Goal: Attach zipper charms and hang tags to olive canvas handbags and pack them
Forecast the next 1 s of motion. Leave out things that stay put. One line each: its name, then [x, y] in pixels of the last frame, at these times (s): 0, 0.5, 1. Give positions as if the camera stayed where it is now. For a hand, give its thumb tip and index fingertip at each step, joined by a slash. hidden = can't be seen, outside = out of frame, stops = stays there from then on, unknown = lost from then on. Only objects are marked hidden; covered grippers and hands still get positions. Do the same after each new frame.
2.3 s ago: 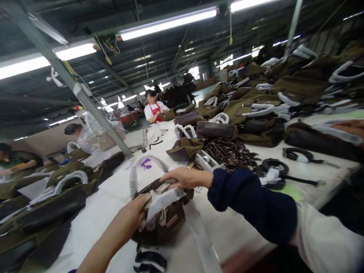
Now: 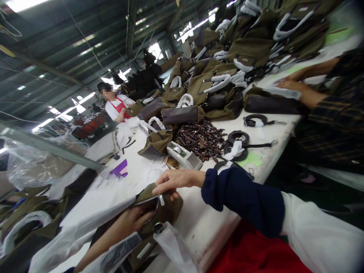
olive canvas handbag with white-wrapped handles: [145, 226] [147, 218] [118, 251]
right hand: [153, 196]/[164, 196] [152, 176]/[162, 179] [125, 221]/[126, 223]

